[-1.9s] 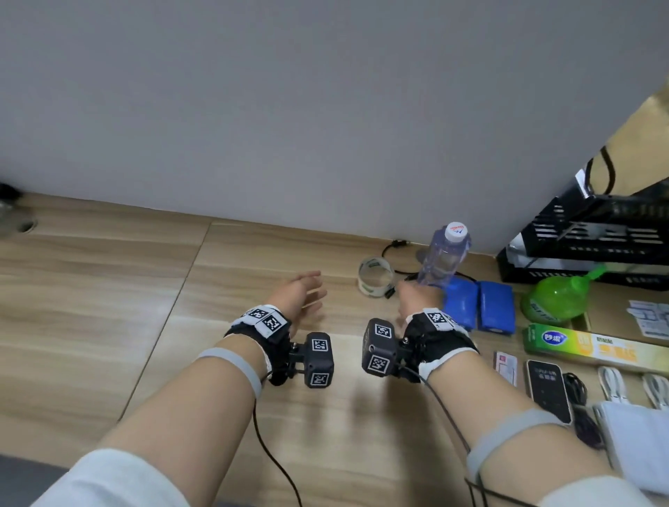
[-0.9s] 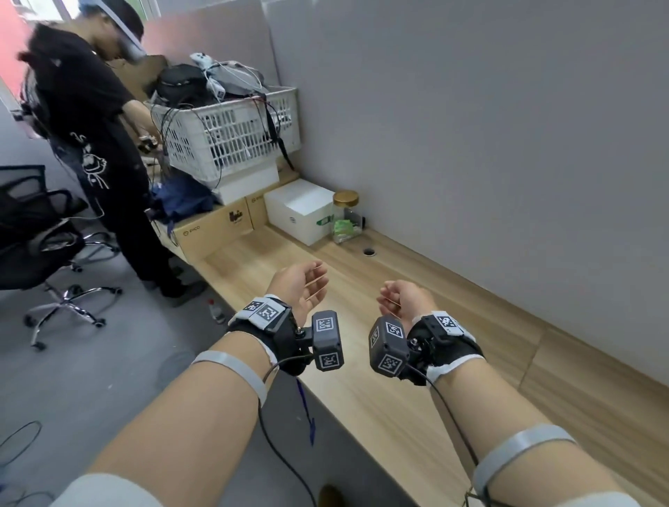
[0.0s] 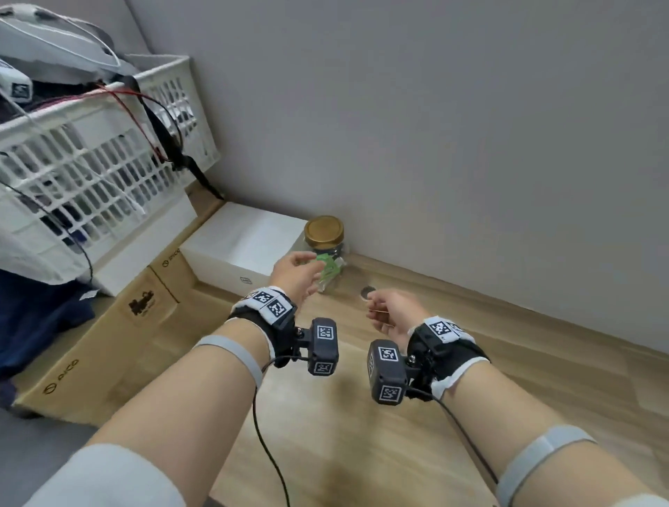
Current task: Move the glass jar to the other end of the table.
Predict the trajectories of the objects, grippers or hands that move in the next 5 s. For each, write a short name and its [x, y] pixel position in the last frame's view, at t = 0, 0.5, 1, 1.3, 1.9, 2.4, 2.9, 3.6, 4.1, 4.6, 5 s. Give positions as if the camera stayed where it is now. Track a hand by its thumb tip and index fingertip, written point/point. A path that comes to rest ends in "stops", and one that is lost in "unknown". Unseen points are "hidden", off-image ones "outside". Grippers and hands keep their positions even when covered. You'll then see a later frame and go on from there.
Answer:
glass jar with gold lid: [326, 251] [339, 251] [339, 280] [354, 312] [489, 357] outside outside outside outside outside outside
left hand: [326, 265]/[317, 259] [341, 243]/[328, 217] [338, 269]/[338, 235] [337, 283]/[340, 256] [474, 293]/[478, 323] outside outside outside outside outside outside
right hand: [372, 301]/[369, 299] [365, 290]/[361, 290] [355, 305]/[354, 313] [379, 316]/[359, 323] [546, 395]/[514, 385] outside unknown

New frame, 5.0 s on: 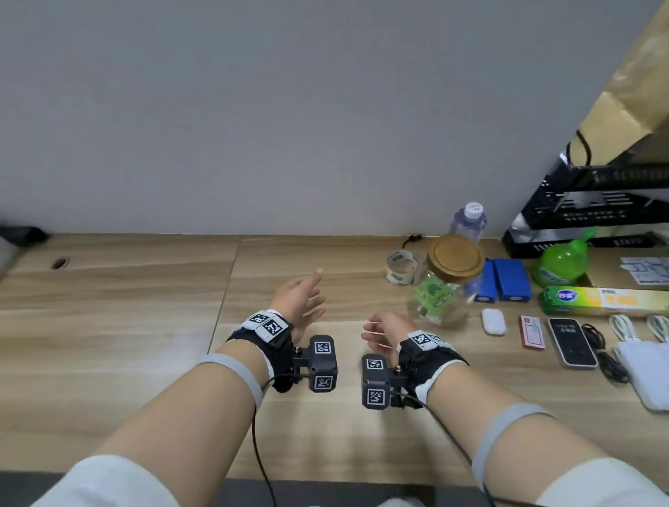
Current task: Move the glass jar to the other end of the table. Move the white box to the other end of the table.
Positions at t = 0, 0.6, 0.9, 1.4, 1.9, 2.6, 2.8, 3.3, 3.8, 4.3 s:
left hand: [324, 272]/[319, 280] outside outside outside outside outside outside outside outside outside
right hand: [376, 321]/[367, 323] [49, 347]/[36, 355] outside outside outside outside outside outside outside outside

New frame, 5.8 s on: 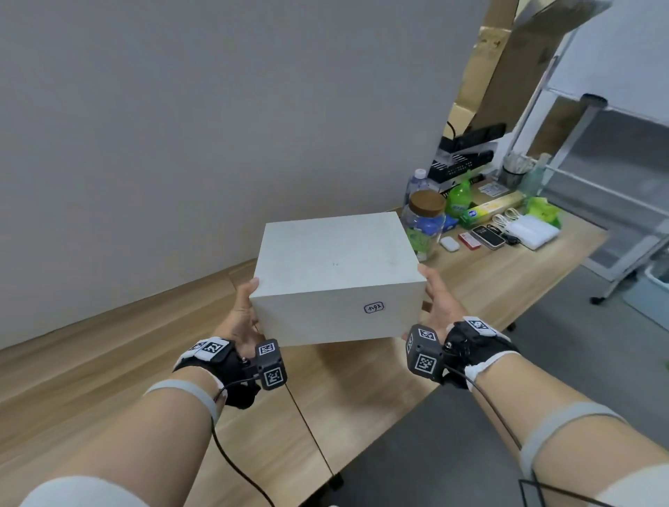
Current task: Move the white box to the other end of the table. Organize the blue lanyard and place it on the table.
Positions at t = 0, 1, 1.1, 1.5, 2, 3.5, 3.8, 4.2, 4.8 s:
white box: [338, 277] [352, 231] [352, 230] [354, 230] [361, 248] stops
left hand: [266, 278]/[283, 299] [303, 250]/[312, 265] [304, 251]/[313, 264] [318, 246]/[317, 271] [316, 283]/[311, 283] outside outside outside outside
right hand: [415, 264]/[402, 280] [388, 216]/[382, 234] [390, 217]/[384, 234] [391, 228]/[386, 239] [383, 253]/[382, 257] outside outside outside outside

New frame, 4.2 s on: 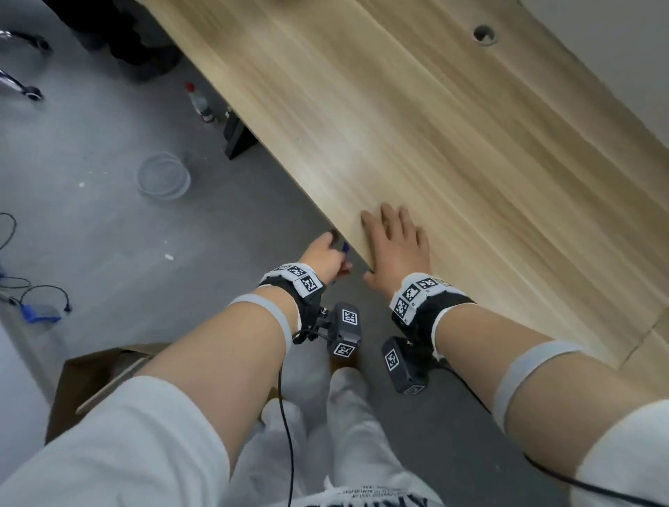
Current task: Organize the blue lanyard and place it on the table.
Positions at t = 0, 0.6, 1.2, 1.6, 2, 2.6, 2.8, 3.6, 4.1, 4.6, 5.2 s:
blue lanyard with badge holder: [345, 248] [331, 241] [229, 293] [213, 211] [191, 280] [144, 333] [216, 354] hidden hidden hidden hidden
left hand: [340, 258]/[345, 236] [314, 249]/[321, 260] [251, 249]/[250, 263] [144, 216]/[147, 239] [171, 258]/[184, 275] [87, 313]/[92, 343] [223, 346]/[248, 378] unknown
right hand: [368, 274]/[369, 213] [371, 273]/[362, 211] [261, 245]/[263, 254] [395, 182]/[390, 177] [166, 241]/[189, 261] [52, 291]/[88, 309] [186, 342]/[253, 376] unknown

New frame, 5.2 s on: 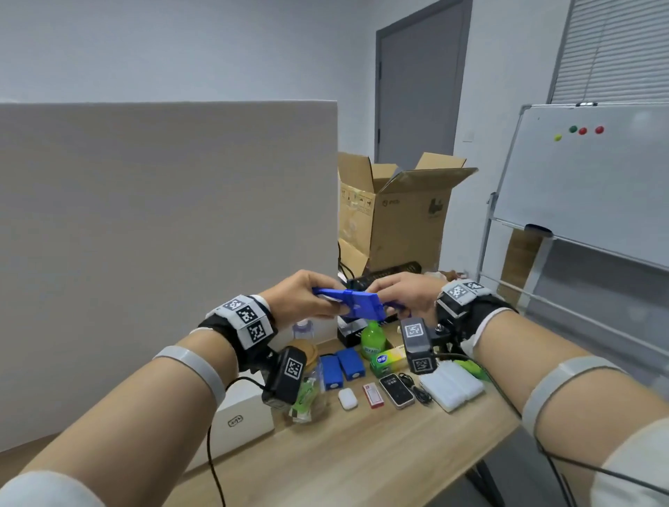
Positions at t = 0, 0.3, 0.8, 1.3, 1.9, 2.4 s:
blue lanyard with badge holder: [358, 303] [377, 265] [384, 243] [385, 242] [363, 271] [370, 338]
left hand: [345, 310]/[350, 307] [381, 272]/[376, 258] [373, 248]/[382, 247] [376, 249]/[384, 242] [356, 277]/[363, 269] [372, 340]/[368, 330]
right hand: [372, 301]/[365, 303] [395, 296]/[397, 304] [397, 256]/[391, 269] [396, 214]/[387, 245] [377, 252]/[358, 290] [372, 333]/[367, 336]

